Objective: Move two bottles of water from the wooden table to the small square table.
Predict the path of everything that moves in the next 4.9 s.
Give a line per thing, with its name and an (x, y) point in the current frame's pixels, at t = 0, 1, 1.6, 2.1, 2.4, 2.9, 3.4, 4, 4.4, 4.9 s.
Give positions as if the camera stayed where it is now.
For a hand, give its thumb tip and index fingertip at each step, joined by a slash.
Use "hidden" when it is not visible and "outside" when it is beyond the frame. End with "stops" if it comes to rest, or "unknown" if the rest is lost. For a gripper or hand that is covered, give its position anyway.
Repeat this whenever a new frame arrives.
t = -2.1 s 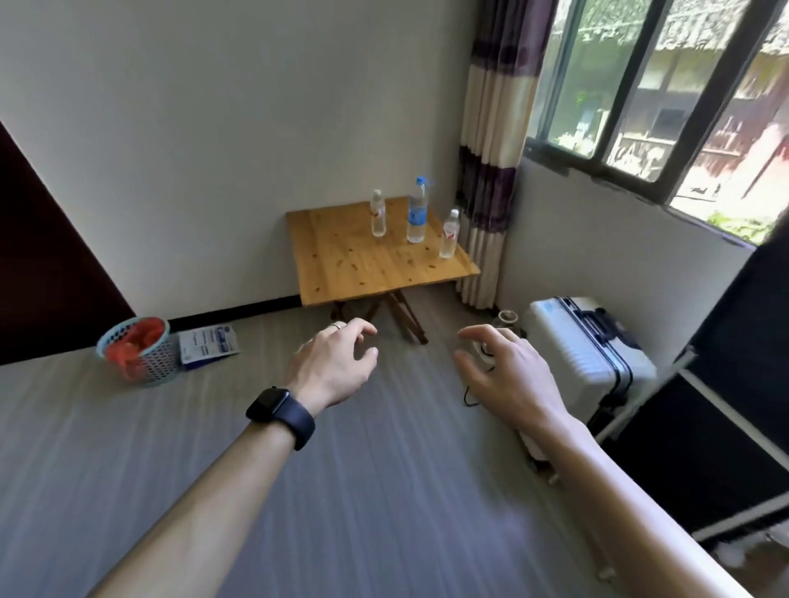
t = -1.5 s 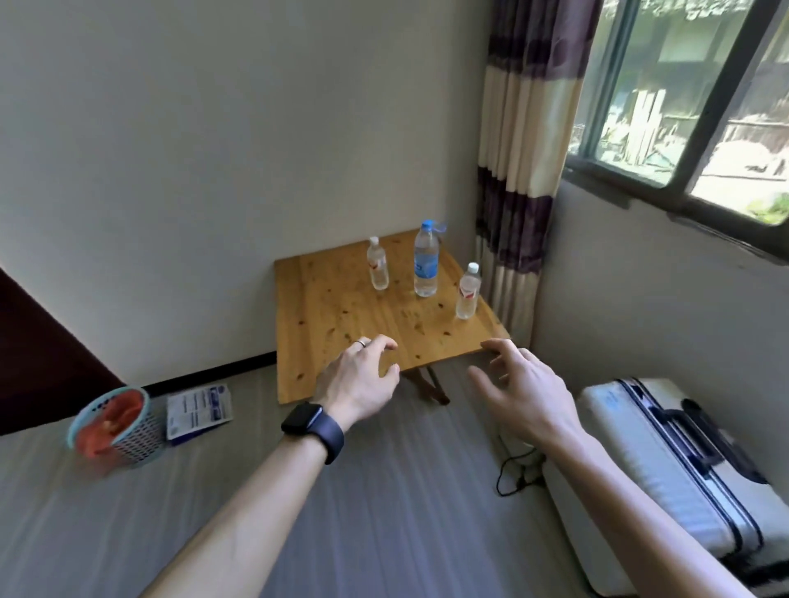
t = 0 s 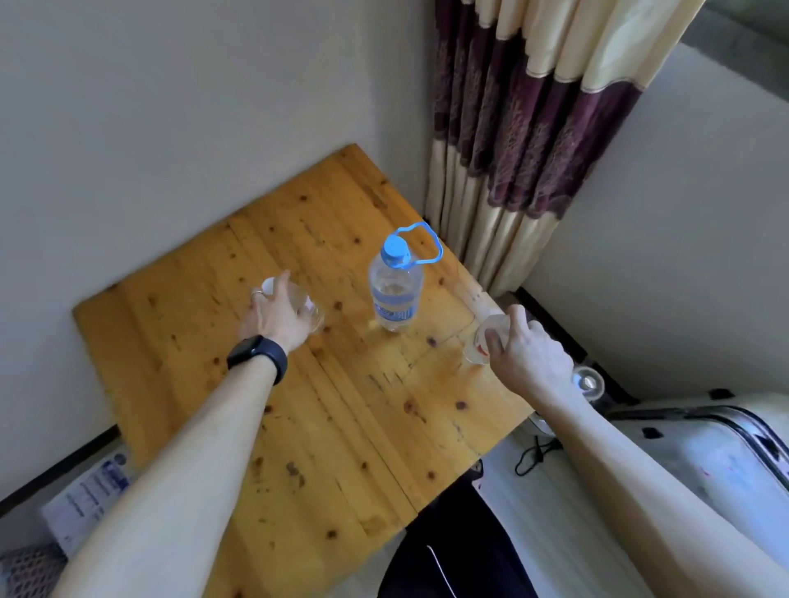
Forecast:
small white-capped water bottle with red label: (296, 307) (343, 397) (237, 491) outside outside hidden hidden hidden hidden hidden
small white-capped water bottle with red label: (486, 342) (456, 392) (323, 418) outside outside hidden hidden hidden hidden hidden
left hand: (308, 304)/(285, 274) (322, 374)/(301, 380) (201, 510)/(182, 527) outside unknown
right hand: (492, 327)/(514, 321) (473, 362)/(495, 364) (321, 393)/(337, 366) outside unknown

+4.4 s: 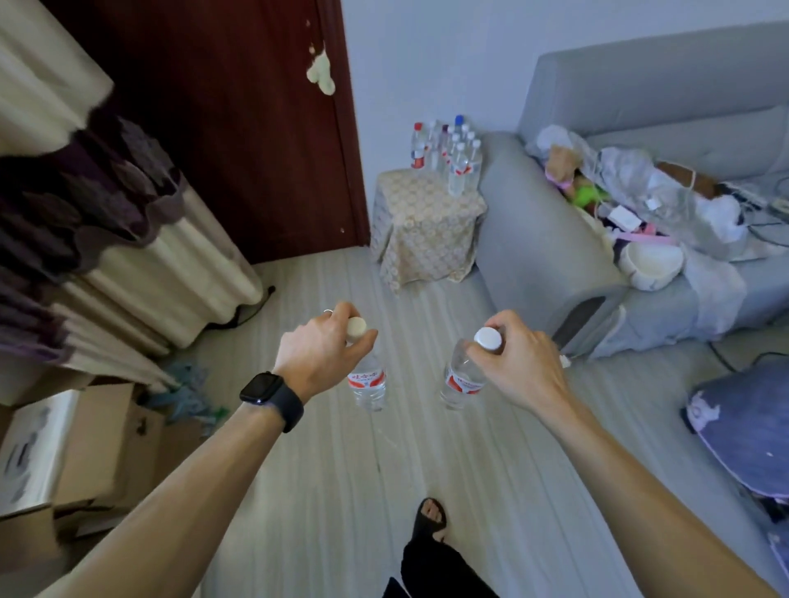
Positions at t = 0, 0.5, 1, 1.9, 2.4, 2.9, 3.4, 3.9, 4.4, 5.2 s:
small white-capped water bottle with red label: (365, 371) (365, 145) (390, 65) (404, 85) (415, 101) (419, 111) (421, 119) (423, 120) (421, 118) (418, 76)
small white-capped water bottle with red label: (466, 372) (437, 188) (438, 109) (433, 117) (432, 126) (433, 132) (433, 137) stops
left hand: (374, 327)/(350, 326) (369, 166)/(353, 170) (394, 99)/(381, 103) (407, 119)/(397, 117) (418, 129)/(410, 130) (423, 136)/(416, 138) (426, 145)/(417, 141) (427, 145)/(420, 142) (423, 147)/(416, 140) (370, 92)/(362, 94)
right hand: (469, 342)/(488, 336) (442, 165)/(457, 163) (446, 96)/(457, 94) (435, 111)/(444, 110) (433, 121)/(440, 119) (433, 131)/(436, 124) (433, 134)/(438, 131) (433, 135)/(440, 135) (436, 134)/(438, 127) (399, 72)/(396, 75)

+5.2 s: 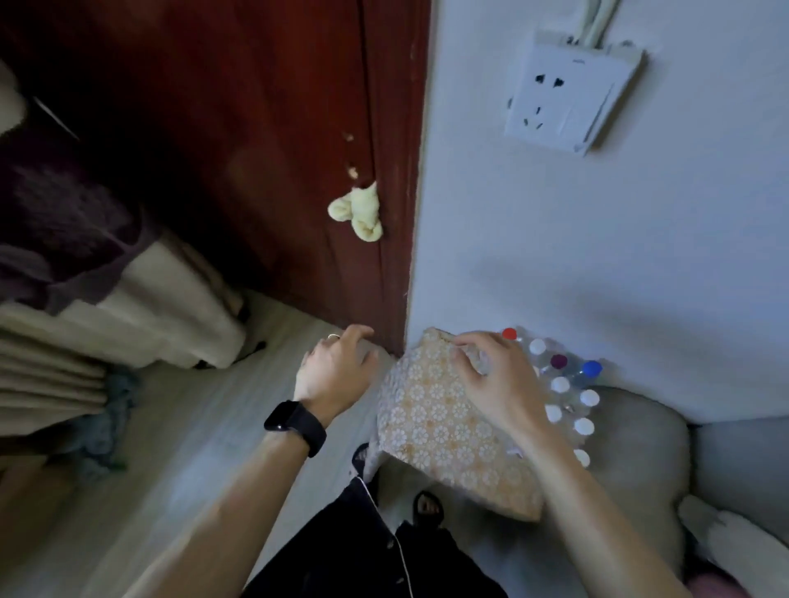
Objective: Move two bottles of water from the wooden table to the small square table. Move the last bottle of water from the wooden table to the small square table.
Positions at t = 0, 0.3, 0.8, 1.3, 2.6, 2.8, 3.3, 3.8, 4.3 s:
left hand: (374, 348)/(369, 328) (199, 460)/(183, 435) unknown
right hand: (454, 352)/(449, 345) (281, 401)/(276, 395) unknown

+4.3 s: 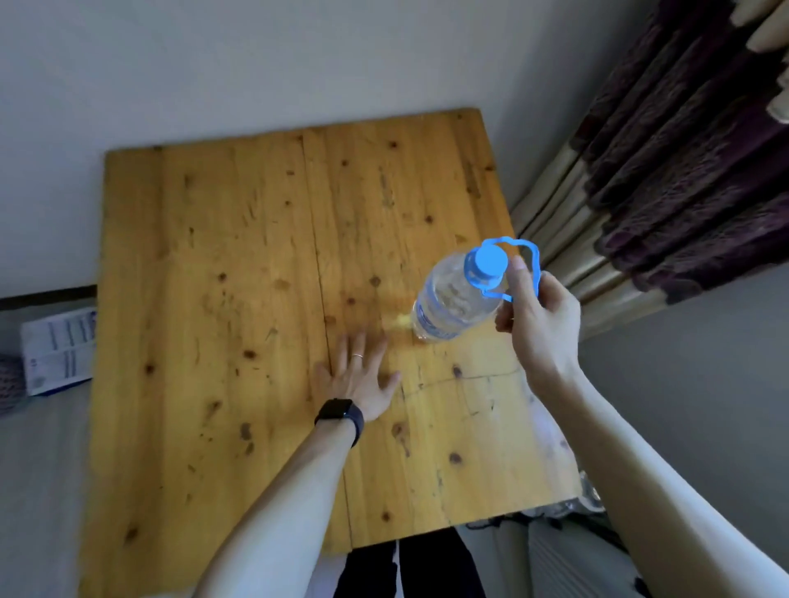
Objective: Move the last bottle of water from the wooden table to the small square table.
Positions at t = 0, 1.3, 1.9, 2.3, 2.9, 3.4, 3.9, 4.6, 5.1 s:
large water bottle with blue cap and handle: (456, 293) outside hidden hidden hidden hidden hidden hidden hidden
left hand: (398, 368)/(383, 334) outside unknown
right hand: (515, 256)/(509, 301) outside unknown

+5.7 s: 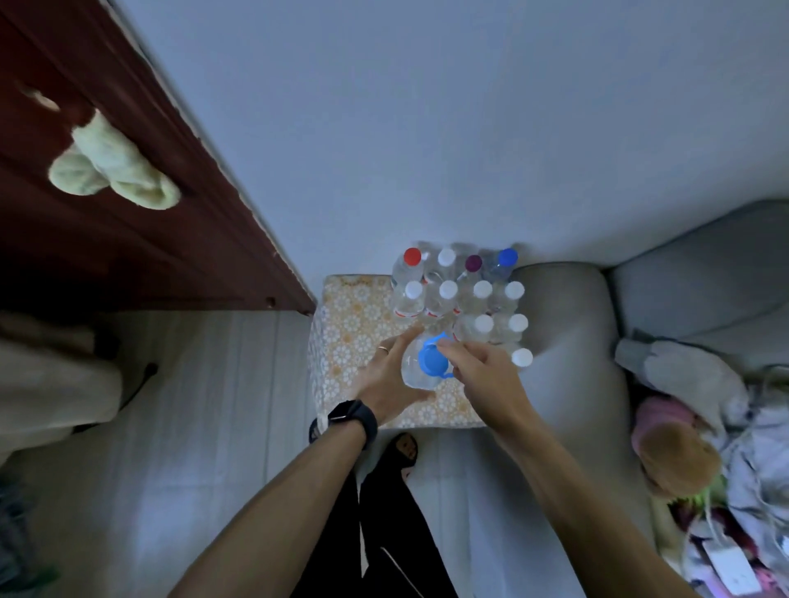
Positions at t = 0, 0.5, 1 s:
large water bottle with blue cap and handle: (424, 363) (443, 333) (445, 329)
left hand: (435, 393)/(418, 325) (444, 363)/(436, 306) (449, 354)/(434, 298)
right hand: (441, 341)/(454, 366) (457, 326)/(470, 340) (475, 318)/(488, 299)

